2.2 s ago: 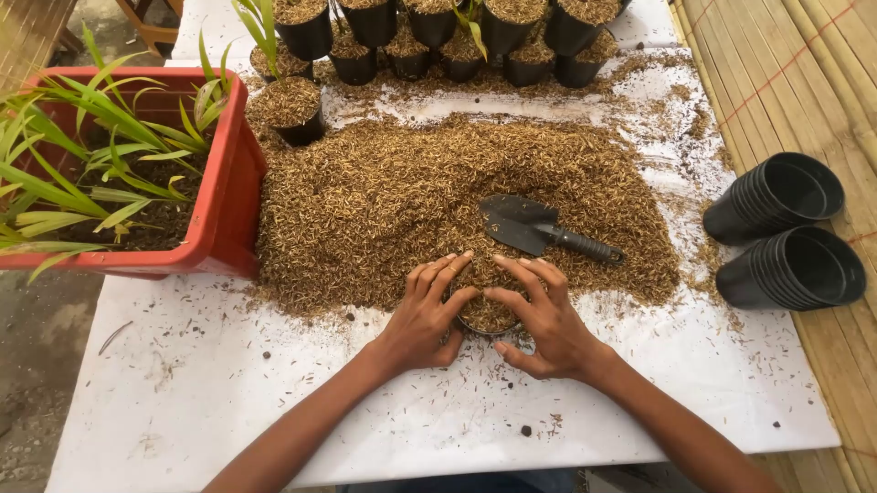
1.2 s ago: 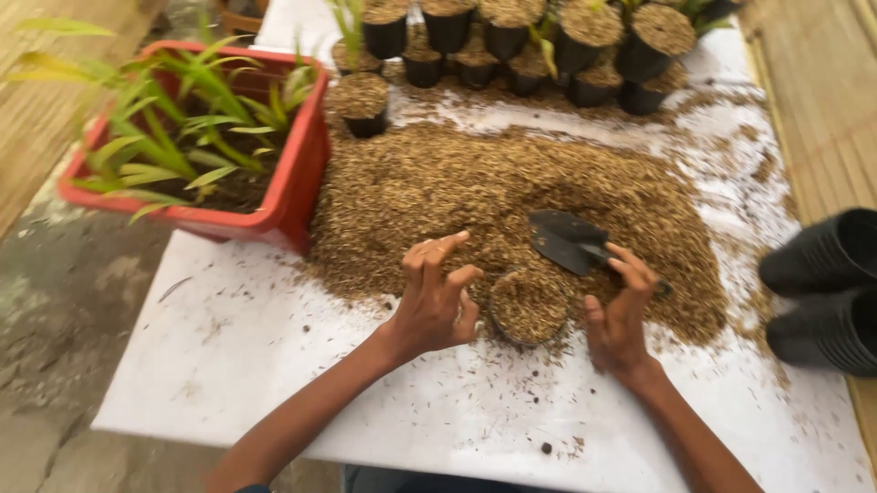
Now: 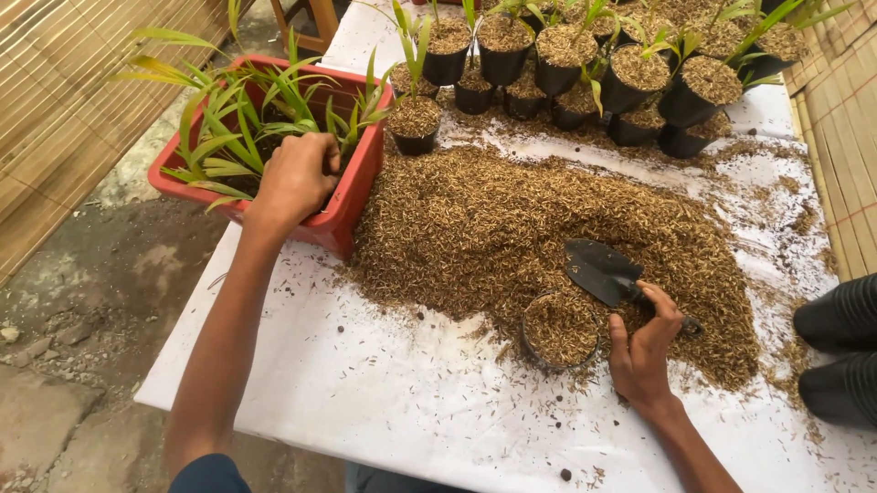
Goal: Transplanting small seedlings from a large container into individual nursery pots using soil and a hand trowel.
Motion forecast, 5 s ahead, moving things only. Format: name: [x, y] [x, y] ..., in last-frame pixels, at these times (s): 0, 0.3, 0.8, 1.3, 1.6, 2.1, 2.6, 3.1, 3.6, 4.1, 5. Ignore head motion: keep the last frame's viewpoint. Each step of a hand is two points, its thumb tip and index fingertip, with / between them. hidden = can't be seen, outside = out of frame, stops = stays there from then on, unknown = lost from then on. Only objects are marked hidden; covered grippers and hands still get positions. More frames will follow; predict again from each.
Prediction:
small green seedling: hidden [346, 135] [345, 135] [361, 115] [503, 190] [592, 287] [610, 334] [606, 348] [645, 361] [653, 352] [641, 347]
left hand: [321, 176]/[330, 177] [320, 171]/[327, 181] [319, 170]/[326, 179] [368, 144]/[363, 153] [518, 240]/[498, 249] [584, 318]/[575, 313] [572, 335]/[558, 333] [544, 328]/[561, 321] [567, 336]/[601, 310] [568, 336]/[611, 272] [575, 353]/[623, 281]
right hand: [612, 317]/[642, 292] [612, 316]/[640, 291] [610, 316]/[639, 293] [606, 314]/[630, 293] [596, 315]/[619, 295] [614, 322]/[615, 306] [589, 342]/[589, 323] [583, 341]/[582, 336] [621, 350]/[614, 344] [626, 343]/[622, 341] [612, 341]/[608, 337]

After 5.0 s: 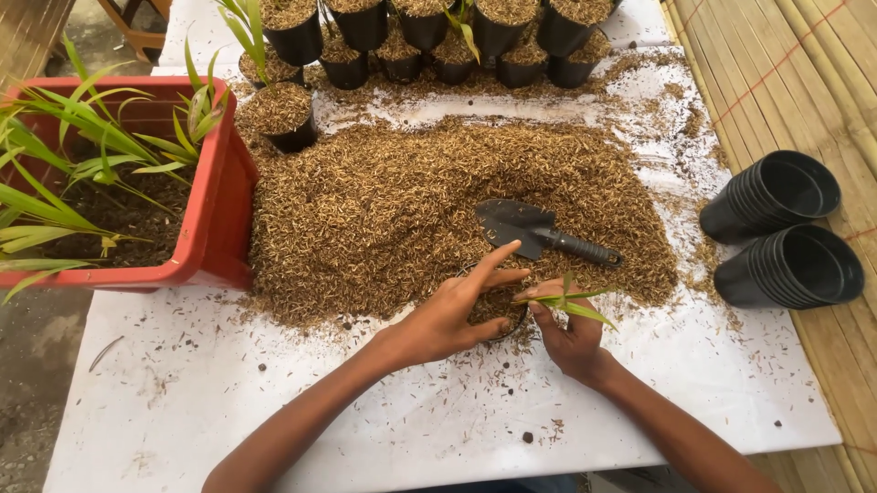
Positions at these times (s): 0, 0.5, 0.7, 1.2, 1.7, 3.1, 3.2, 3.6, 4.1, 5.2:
small green seedling: [562, 301] [540, 314] [536, 315] [526, 309] [502, 278] [490, 287] stops
left hand: [497, 330]/[523, 244] [496, 312]/[529, 262] [498, 311]/[529, 278] [497, 309]/[524, 282] [487, 305]/[502, 284] [486, 302]/[503, 290] [484, 305]/[497, 293] [485, 306]/[494, 296] [484, 300]/[496, 286] [493, 299]/[484, 299]
right hand: [533, 303]/[530, 299] [515, 306]/[512, 304] [513, 308]/[509, 306] [515, 318]/[512, 305] [523, 311]/[515, 297] [497, 340]/[497, 300] [495, 340]/[496, 299] [501, 331]/[499, 305] [504, 324]/[501, 301] [505, 322]/[502, 301]

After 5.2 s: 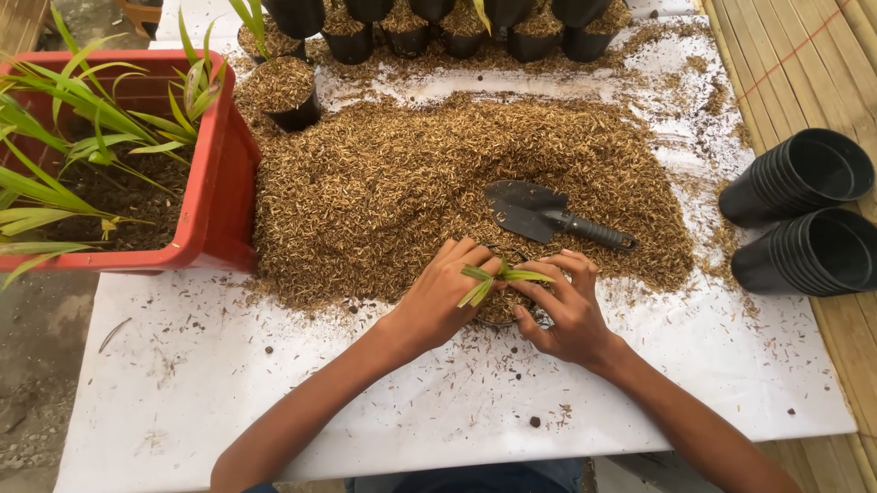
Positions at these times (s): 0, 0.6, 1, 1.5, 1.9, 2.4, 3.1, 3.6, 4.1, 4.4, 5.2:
black hand trowel: [550, 215] [550, 215] [550, 215] [550, 215] [552, 218] [569, 226] [580, 226] [553, 228] [540, 231] [550, 221] [542, 251]
small green seedling: [499, 277] [502, 271] [501, 269] [505, 269] [503, 268] [503, 270] [507, 278] [514, 272] [506, 276] [507, 274] [518, 275]
left hand: [503, 284]/[494, 284] [502, 282]/[497, 282] [500, 280]/[497, 277] [499, 281]/[500, 269] [498, 282]/[503, 265] [499, 286]/[507, 267] [491, 295]/[510, 277] [496, 291]/[497, 280] [490, 290]/[496, 281] [486, 291]/[493, 280] [498, 294]/[494, 286]
right hand: [514, 308]/[511, 286] [513, 308]/[510, 285] [513, 309]/[510, 287] [554, 266]/[553, 244] [571, 239]/[580, 222] [593, 250]/[588, 250] [607, 246]/[609, 238] [575, 241]/[584, 227] [568, 251]/[578, 233] [574, 244]/[585, 229] [578, 265]/[569, 260]

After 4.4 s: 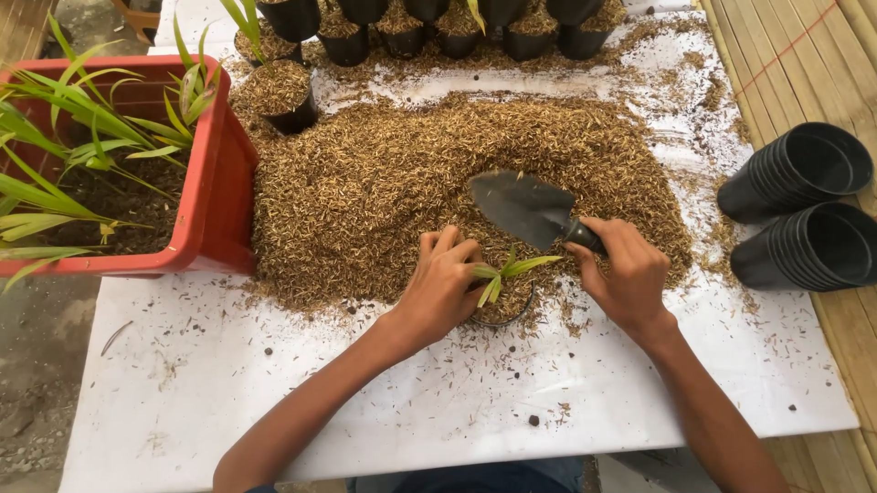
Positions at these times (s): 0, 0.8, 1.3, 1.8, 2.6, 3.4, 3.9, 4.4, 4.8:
black hand trowel: [545, 218] [538, 248] [563, 230] [580, 225] [563, 228] [541, 233] [531, 234] [527, 235] [522, 244]
right hand: [570, 241]/[581, 226] [575, 262]/[566, 257] [588, 245]/[596, 237] [608, 232]/[615, 226] [583, 237]/[595, 226] [565, 252]/[583, 232] [564, 252]/[577, 237] [559, 256]/[566, 241] [556, 260]/[556, 247]

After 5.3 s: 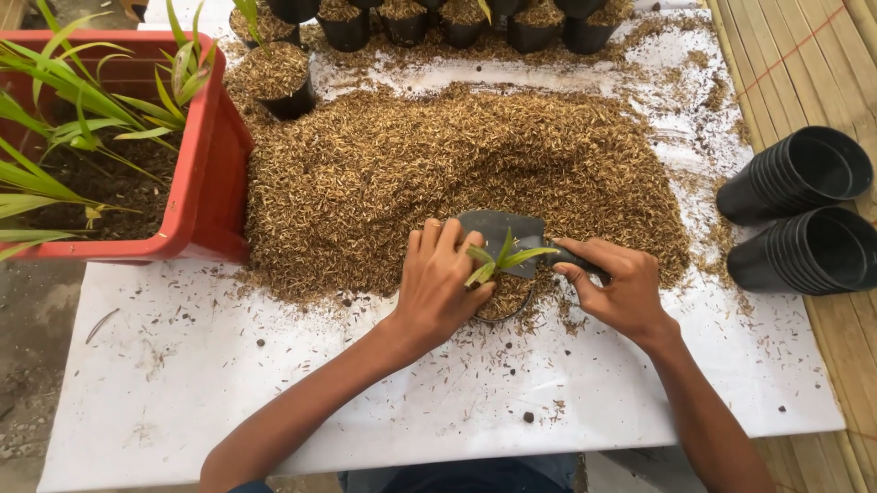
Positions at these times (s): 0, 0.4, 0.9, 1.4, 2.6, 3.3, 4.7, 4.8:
black hand trowel: [528, 246] [527, 250] [599, 243] [588, 329] [602, 261] [586, 285] [589, 305] [588, 297]
small green seedling: [499, 262] [497, 268] [497, 268] [497, 268] [492, 266] [490, 264] [493, 284] [494, 283]
left hand: [485, 280]/[474, 260] [482, 285]/[483, 230] [483, 284]/[481, 211] [488, 288]/[492, 228] [496, 287]/[499, 268] [482, 285]/[492, 273] [490, 297]/[499, 272] [488, 298]/[497, 268]
right hand: [556, 263]/[555, 246] [554, 265]/[553, 250] [631, 247]/[621, 271] [620, 321]/[599, 316] [636, 264]/[626, 244] [621, 288]/[607, 271] [625, 293]/[611, 293] [625, 288]/[609, 285]

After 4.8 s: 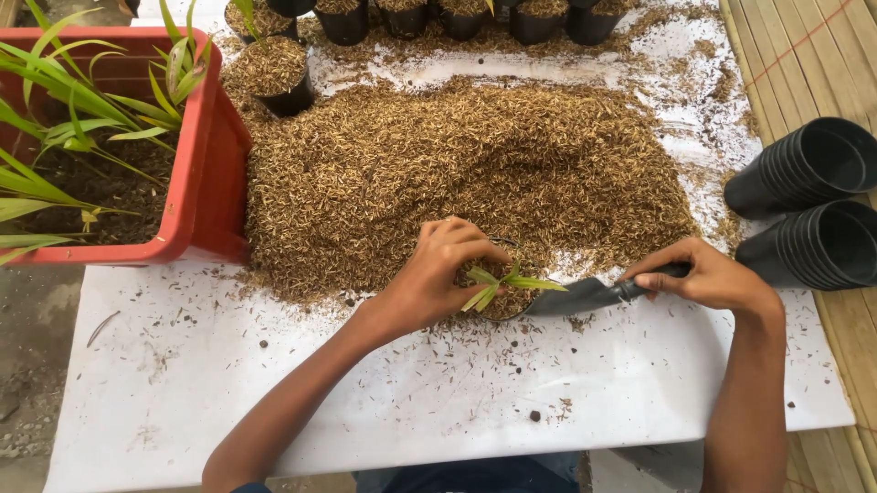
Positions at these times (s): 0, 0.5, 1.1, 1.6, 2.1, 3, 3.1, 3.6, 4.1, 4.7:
black hand trowel: [598, 293] [572, 251] [589, 230] [555, 234] [578, 225] [569, 238] [571, 240] [574, 228] [570, 227] [542, 240]
small green seedling: [503, 281] [506, 281] [506, 281] [506, 281] [498, 264] [496, 266] [494, 268] [502, 286] [539, 283] [541, 283]
left hand: [497, 296]/[506, 265] [489, 298]/[505, 252] [483, 284]/[502, 236] [511, 295]/[478, 177] [498, 287]/[492, 271] [499, 287]/[503, 268] [499, 288]/[496, 274] [495, 314]/[489, 261] [499, 324]/[487, 249] [498, 326]/[460, 178]
right hand: [635, 284]/[618, 281] [598, 254]/[589, 240] [610, 237]/[609, 219] [593, 250]/[589, 233] [618, 237]/[612, 227] [611, 253]/[609, 238] [611, 256]/[606, 238] [616, 252]/[618, 232] [610, 249]/[613, 230] [586, 265]/[592, 250]

